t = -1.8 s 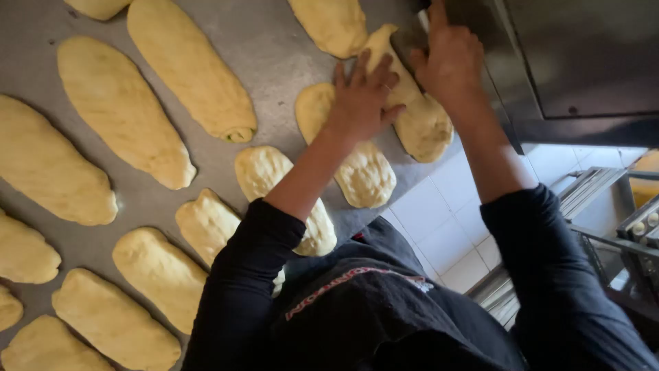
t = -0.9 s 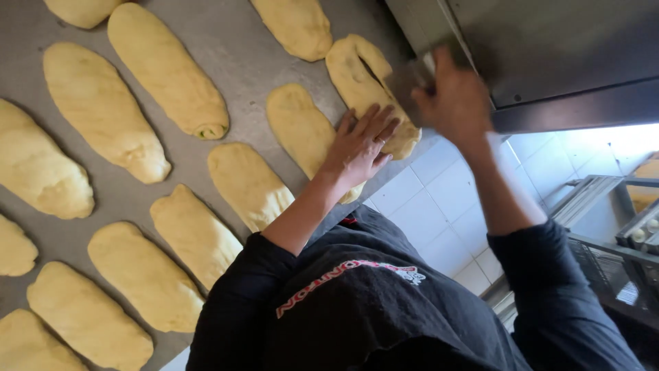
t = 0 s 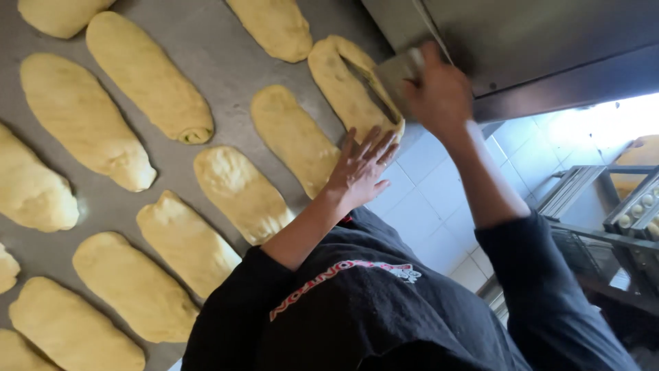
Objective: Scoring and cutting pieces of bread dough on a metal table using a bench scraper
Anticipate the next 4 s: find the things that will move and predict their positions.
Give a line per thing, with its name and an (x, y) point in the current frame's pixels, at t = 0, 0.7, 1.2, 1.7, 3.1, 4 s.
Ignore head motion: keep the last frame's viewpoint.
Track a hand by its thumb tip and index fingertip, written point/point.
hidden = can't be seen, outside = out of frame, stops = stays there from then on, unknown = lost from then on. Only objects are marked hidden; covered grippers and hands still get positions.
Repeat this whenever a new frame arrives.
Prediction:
metal bench scraper: (399, 76) (408, 98) (341, 61) (348, 58) (379, 104) outside
left hand: (389, 181)/(398, 141) (380, 162)/(383, 131) (354, 129)/(346, 91) (361, 146)/(359, 104) (386, 183)/(388, 150) (267, 6)/outside
right hand: (407, 84)/(424, 63) (416, 103)/(434, 75) (347, 71)/(361, 41) (353, 65)/(368, 34) (382, 113)/(398, 89) outside

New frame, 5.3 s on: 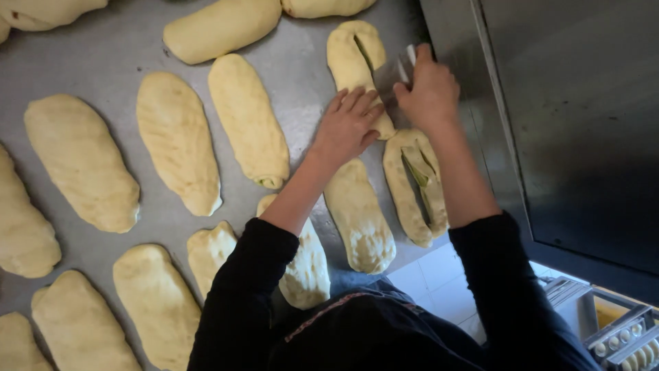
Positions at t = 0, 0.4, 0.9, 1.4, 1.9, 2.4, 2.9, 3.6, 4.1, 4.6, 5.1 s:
metal bench scraper: (396, 74) (386, 70) (391, 86) (414, 45) (350, 37) (398, 37) (357, 69) (387, 100) (410, 150) (364, 172) (405, 208)
left hand: (375, 134)/(381, 106) (369, 136)/(371, 109) (378, 142)/(388, 126) (350, 104)/(349, 73) (346, 100)/(346, 64) (353, 136)/(362, 106) (352, 140)/(357, 112) (367, 167)/(373, 138) (333, 185)/(340, 159) (352, 209)/(352, 177) (360, 254)/(378, 232)
right hand: (396, 83)/(418, 64) (393, 69)/(412, 43) (394, 88)/(413, 66) (415, 47)/(441, 18) (358, 50)/(371, 9) (398, 38)/(422, 17) (369, 82)/(385, 44) (392, 105)/(412, 80) (413, 150)/(430, 130) (368, 182)/(386, 160) (411, 211)/(437, 198)

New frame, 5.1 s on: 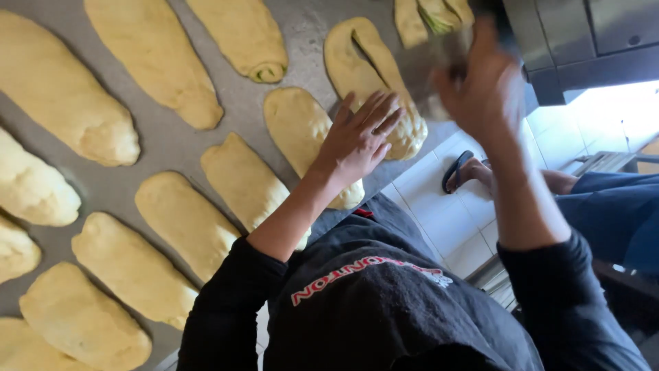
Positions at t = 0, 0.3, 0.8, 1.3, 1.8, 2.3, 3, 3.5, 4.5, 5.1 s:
metal bench scraper: (432, 68) (398, 81) (455, 94) (444, 133) (410, 82) (352, 44) (389, 98) (399, 91) (413, 132) outside
left hand: (388, 142)/(404, 109) (380, 141)/(389, 116) (414, 175)/(421, 139) (435, 225)/(439, 194) (368, 145)/(355, 105) (361, 115)/(352, 74) (377, 151)/(374, 112) (384, 160)/(389, 128) (379, 183)/(387, 158) (242, 83)/(239, 38)
right hand: (440, 69)/(471, 41) (407, 92)/(418, 72) (462, 97)/(490, 58) (448, 134)/(463, 108) (417, 78)/(448, 70) (359, 59)/(373, 28) (399, 103)/(414, 81) (409, 88)/(428, 53) (421, 135)/(442, 108) outside

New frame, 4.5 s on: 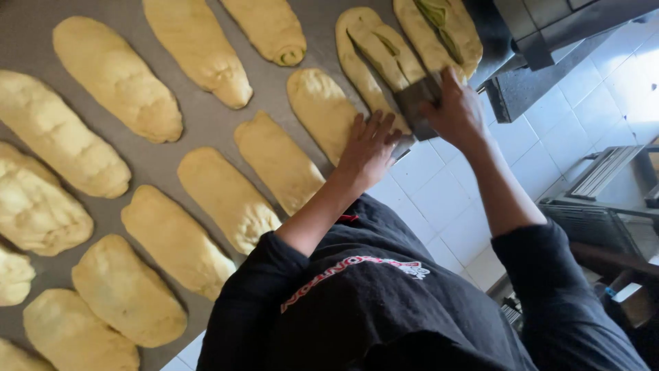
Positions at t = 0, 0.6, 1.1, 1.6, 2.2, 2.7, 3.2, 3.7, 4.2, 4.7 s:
metal bench scraper: (418, 103) outside outside outside outside outside outside outside outside outside
left hand: (392, 158)/(397, 134) (271, 60)/(269, 20) (259, 6)/outside (258, 9)/outside (277, 57)/outside (281, 58)/(272, 14) (294, 75)/(295, 37) (285, 74)/(290, 52) (246, 24)/outside (237, 19)/(238, 2)
right hand: (426, 105)/(442, 78) outside unknown

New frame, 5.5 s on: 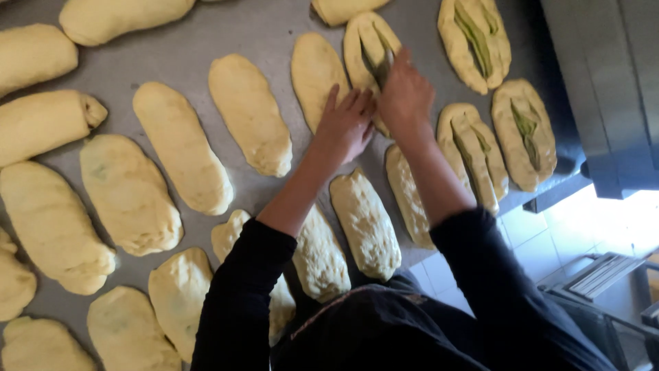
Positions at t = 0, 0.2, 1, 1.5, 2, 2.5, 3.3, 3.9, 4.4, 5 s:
metal bench scraper: (384, 68) (400, 73) (393, 79) (451, 161) (425, 160) (478, 167) (478, 199) (449, 206) (427, 173) (416, 162)
left hand: (373, 123)/(376, 99) (377, 130)/(382, 105) (381, 153)/(386, 132) (408, 202)/(418, 172) (407, 197)/(413, 170) (420, 234)/(440, 208) (421, 250)/(447, 230) (431, 280)/(453, 257) (402, 217)/(408, 182) (399, 216)/(403, 184)
right hand: (388, 86)/(407, 49) (403, 72)/(423, 47) (400, 82)/(420, 49) (458, 166)/(476, 148) (428, 174)/(441, 157) (486, 168)/(510, 158) (484, 197)/(507, 190) (455, 209)/(470, 190) (434, 178)/(454, 159) (423, 163)/(441, 143)

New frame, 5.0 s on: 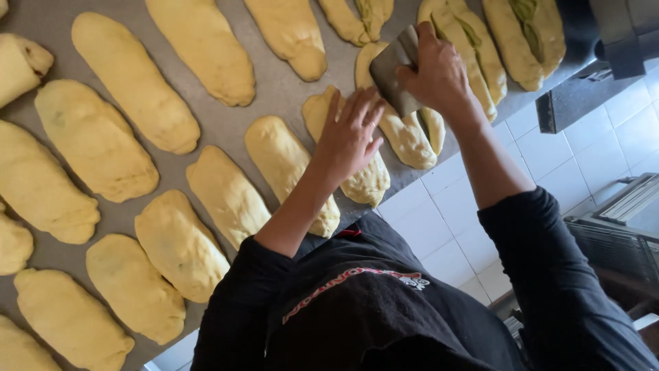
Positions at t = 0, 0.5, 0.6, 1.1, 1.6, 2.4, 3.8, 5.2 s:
metal bench scraper: (394, 70) (422, 122) (416, 122) (459, 115) (426, 136) outside outside outside
left hand: (384, 137)/(384, 99) (397, 174)/(404, 138) (395, 172)/(402, 139) (417, 185)/(422, 149) (404, 195)/(414, 161) (261, 28)/outside (295, 52)/(294, 16) (271, 30)/outside
right hand: (403, 70)/(419, 41) (426, 131)/(445, 109) (420, 131)/(436, 109) (465, 112)/(494, 102) (432, 147)/(447, 126) outside (318, 2)/outside outside

